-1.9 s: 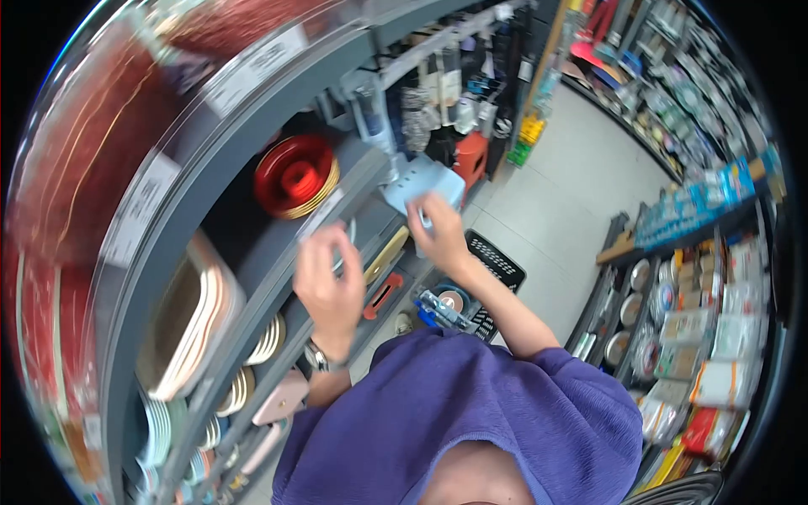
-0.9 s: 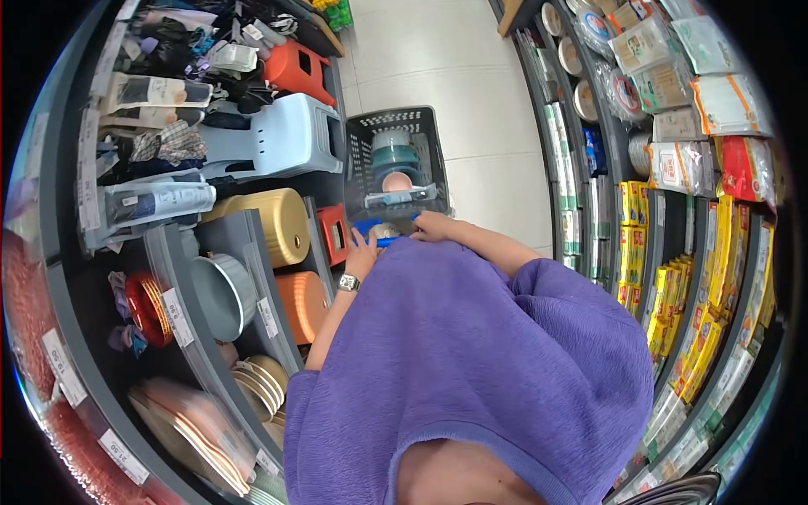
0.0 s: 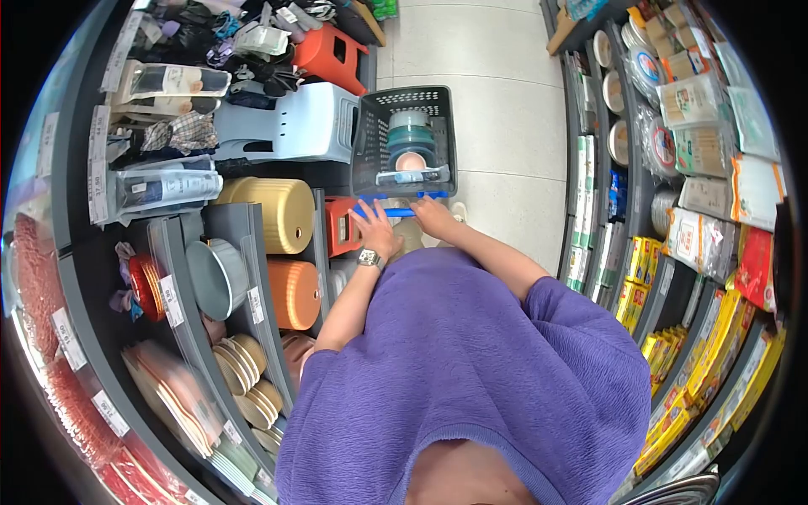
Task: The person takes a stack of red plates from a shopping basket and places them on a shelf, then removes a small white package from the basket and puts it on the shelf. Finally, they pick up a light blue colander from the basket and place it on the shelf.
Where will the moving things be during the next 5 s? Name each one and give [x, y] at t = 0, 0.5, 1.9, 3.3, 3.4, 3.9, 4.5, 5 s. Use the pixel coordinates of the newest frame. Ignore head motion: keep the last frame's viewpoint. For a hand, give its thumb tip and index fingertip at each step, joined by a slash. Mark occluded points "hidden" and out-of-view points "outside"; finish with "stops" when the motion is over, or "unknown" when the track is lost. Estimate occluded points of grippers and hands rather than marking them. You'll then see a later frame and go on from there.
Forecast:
black shopping basket with blue handle: [404, 143] [391, 121] [396, 78] [408, 104] stops
umbrella in clear and pale blue package: [412, 177] [412, 177] [412, 177] [418, 159] [416, 156] [417, 106] [327, 97] [213, 168]
left hand: [401, 237]/[374, 202] [392, 213]/[369, 171] [395, 158]/[385, 163] [402, 147]/[407, 137] [403, 145]/[406, 135] [403, 97]/[405, 94] [273, 84]/[263, 80] [125, 188]/[130, 187]
right hand: [414, 218]/[415, 211] [406, 193]/[405, 181] [404, 158]/[413, 156] [431, 136]/[432, 137] [423, 127]/[425, 127] [414, 56]/[416, 55] [273, 70]/[276, 71] [132, 169]/[133, 173]

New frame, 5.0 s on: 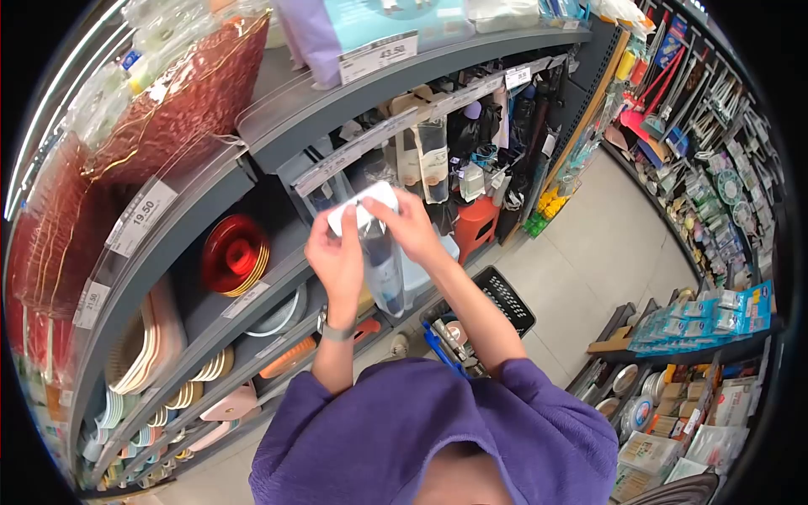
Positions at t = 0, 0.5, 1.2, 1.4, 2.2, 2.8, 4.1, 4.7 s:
umbrella in clear and pale blue package: [376, 252] [356, 215] [333, 212] [336, 203] [331, 215] stops
left hand: [350, 209]/[349, 209] [313, 180]/[308, 173] [311, 169]/[292, 158] [337, 197]/[304, 182] [473, 333]/[468, 329] [465, 332]/[462, 332] [454, 338]/[460, 340] [468, 336]/[478, 333]
right hand: [369, 204]/[361, 201] [336, 167]/[328, 164] [332, 178]/[345, 149] [357, 202]/[366, 178] [513, 378]/[513, 381] [481, 355]/[480, 356] [464, 348]/[463, 347] [483, 336]/[485, 334]

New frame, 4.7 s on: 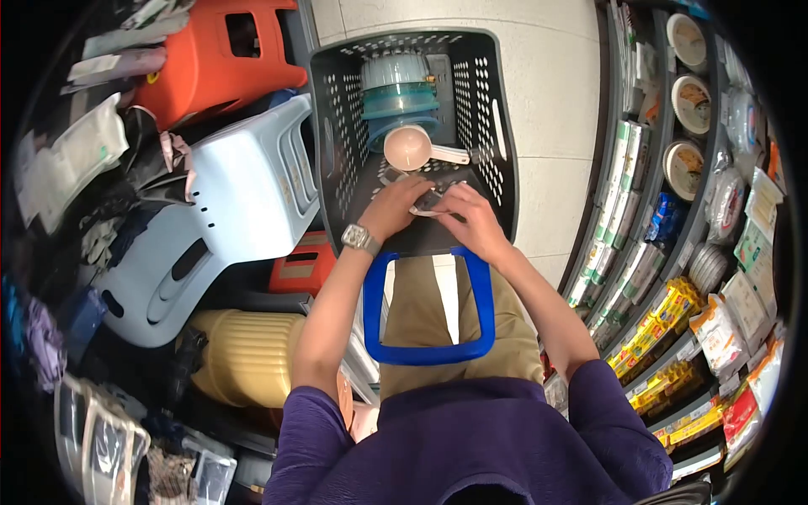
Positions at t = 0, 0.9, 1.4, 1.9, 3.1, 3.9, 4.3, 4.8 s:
umbrella in clear and cream package: [427, 199] [487, 492] outside hidden hidden outside stops
left hand: [422, 208]/[430, 184] outside outside unknown
right hand: [442, 217]/[441, 210] outside outside unknown

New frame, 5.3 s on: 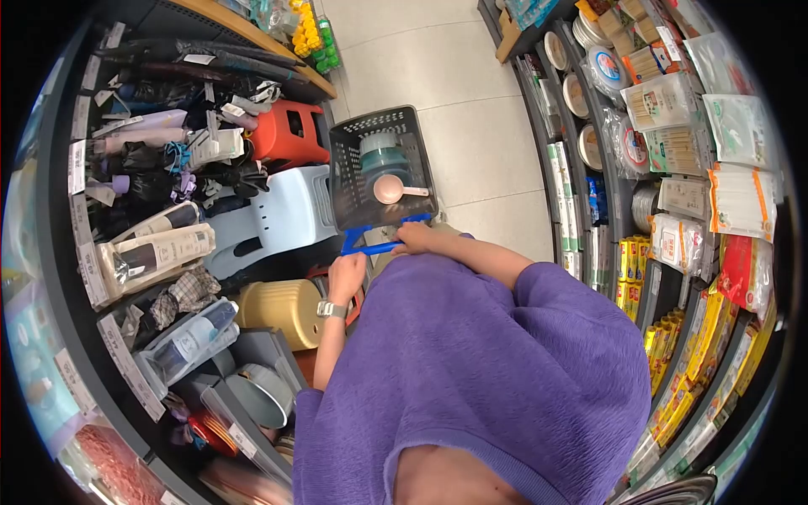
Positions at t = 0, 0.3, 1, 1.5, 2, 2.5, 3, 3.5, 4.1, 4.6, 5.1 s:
black shopping basket with blue handle: [384, 172] [381, 171] [380, 170] [378, 187] [376, 208] [383, 226] [394, 251] [397, 267] [396, 286] [401, 314] [409, 329]
left hand: [360, 252]/[359, 266] [374, 269]/[366, 252] [387, 263]/[375, 248] [389, 278]/[379, 263] [391, 298]/[382, 282] [394, 316]/[389, 303] [398, 335]/[387, 329] [412, 351]/[395, 342] [407, 363]/[402, 352] [412, 389]/[409, 382] [410, 402]/[409, 395]
right hand: [393, 256]/[395, 245] [394, 256]/[396, 243] [393, 256]/[402, 245] [397, 269]/[406, 257] [402, 285]/[411, 271] [413, 306]/[417, 291] [431, 332]/[422, 315] [439, 342]/[429, 326] [439, 349]/[431, 328] [444, 375]/[442, 361] [441, 381]/[447, 373]

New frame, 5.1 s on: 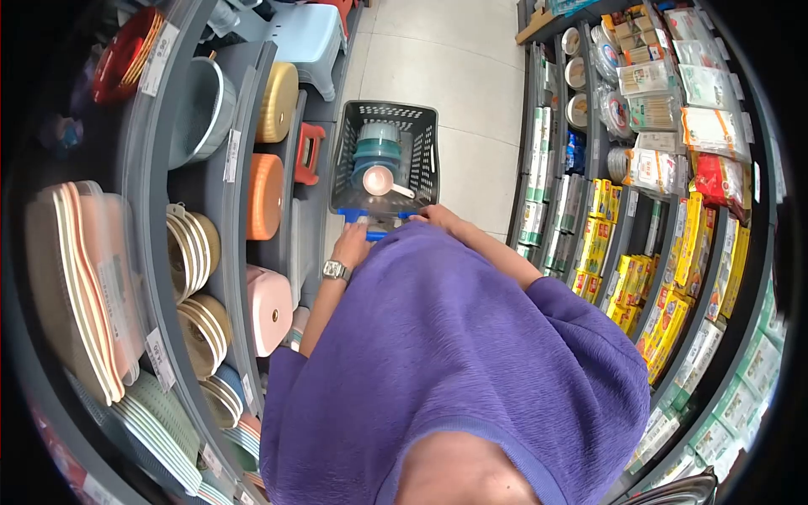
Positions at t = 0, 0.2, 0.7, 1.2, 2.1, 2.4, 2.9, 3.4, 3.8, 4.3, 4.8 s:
light blue colander with clear outer bowl: [379, 133] [379, 133] [379, 133] [379, 133] [387, 130] [385, 133] [389, 133] [393, 135] [399, 136] stops
left hand: [364, 240]/[365, 231] [365, 240]/[369, 230] [367, 229]/[366, 231] [380, 198]/[377, 198] [383, 125]/[361, 129] [385, 132]/[359, 126] [391, 142]/[372, 124] [394, 144]/[378, 126] [401, 139]/[384, 128] [402, 144]/[394, 128] [402, 145]/[396, 127]
right hand: [413, 220]/[418, 219] [419, 213]/[426, 214] [425, 210]/[431, 213] [422, 194]/[425, 197] [396, 124]/[405, 132] [395, 123]/[402, 131] [397, 130]/[409, 139] [399, 135]/[413, 143] [404, 142]/[418, 152] [411, 150]/[418, 166] [411, 153]/[415, 163]

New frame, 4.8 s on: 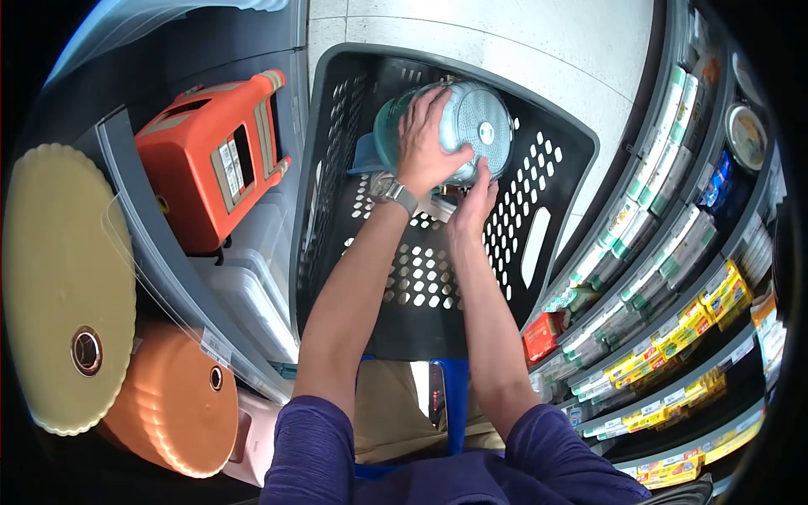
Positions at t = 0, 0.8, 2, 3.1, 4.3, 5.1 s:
light blue colander with clear outer bowl: [462, 131] [444, 153] [479, 145] outside [604, 504] [552, 476]
left hand: [465, 144]/[450, 91] [486, 201]/[490, 164] [451, 151]/[403, 122] [479, 426]/[485, 459] [467, 431]/[458, 438] [457, 419]/[460, 418]
right hand: [485, 161]/[486, 164] [493, 202]/[463, 176] [470, 170]/[473, 189] [669, 377]/[633, 337] [513, 415]/[544, 358] [526, 353]/[524, 350]

